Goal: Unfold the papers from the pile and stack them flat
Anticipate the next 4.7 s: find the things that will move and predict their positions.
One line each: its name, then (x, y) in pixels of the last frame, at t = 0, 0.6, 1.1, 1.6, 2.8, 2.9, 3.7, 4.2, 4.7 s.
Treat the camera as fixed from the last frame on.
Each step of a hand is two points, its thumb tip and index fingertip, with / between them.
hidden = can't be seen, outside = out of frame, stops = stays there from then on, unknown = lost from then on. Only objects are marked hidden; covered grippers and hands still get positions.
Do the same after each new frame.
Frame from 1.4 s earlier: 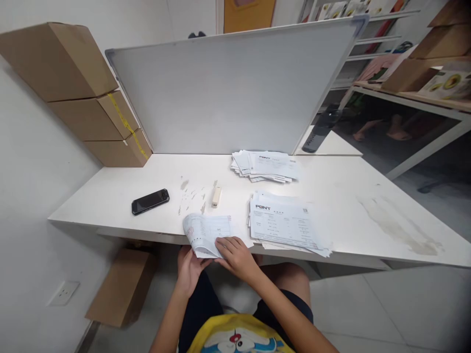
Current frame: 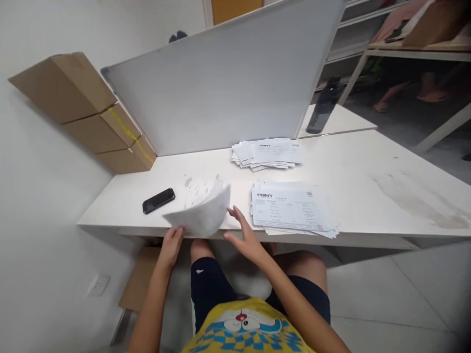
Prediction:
white printed form with red stamp: (200, 215) (213, 208) (215, 213) (219, 220) (222, 207) (223, 207) (291, 202) stops
white printed PONY form: (277, 151) (277, 151) (277, 151) (277, 151) (277, 151) (277, 151) (277, 151) (275, 148) (266, 142)
right hand: (228, 231)/(235, 207) (237, 213)/(238, 203) (235, 217)/(237, 204) (236, 223)/(235, 211) (235, 212)/(235, 199) (234, 215)/(234, 202) (306, 188)/(307, 176) (256, 158)/(264, 153) (278, 151)/(274, 143)

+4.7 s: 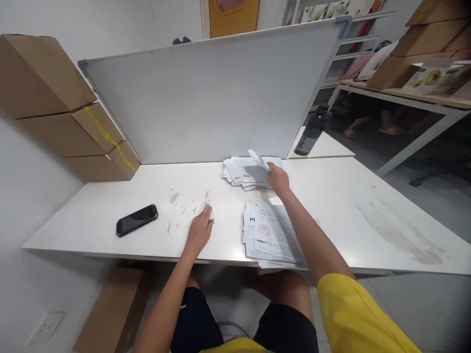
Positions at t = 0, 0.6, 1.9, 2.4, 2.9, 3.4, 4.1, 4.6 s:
white printed PONY form: (260, 161) (245, 265) (211, 248) (215, 271) (214, 239) (213, 246) (214, 242) (208, 238)
left hand: (212, 221)/(213, 206) (222, 275)/(229, 258) (191, 249)/(189, 242) (187, 259)/(181, 239) (184, 237)/(192, 229) (184, 238)/(193, 233) (185, 235)/(191, 231) (188, 232)/(192, 227)
right hand: (272, 173)/(268, 164) (245, 297)/(228, 279) (244, 256)/(238, 249) (243, 257)/(242, 236) (241, 236)/(237, 213) (242, 244)/(239, 218) (239, 237)/(233, 219) (216, 232)/(208, 221)

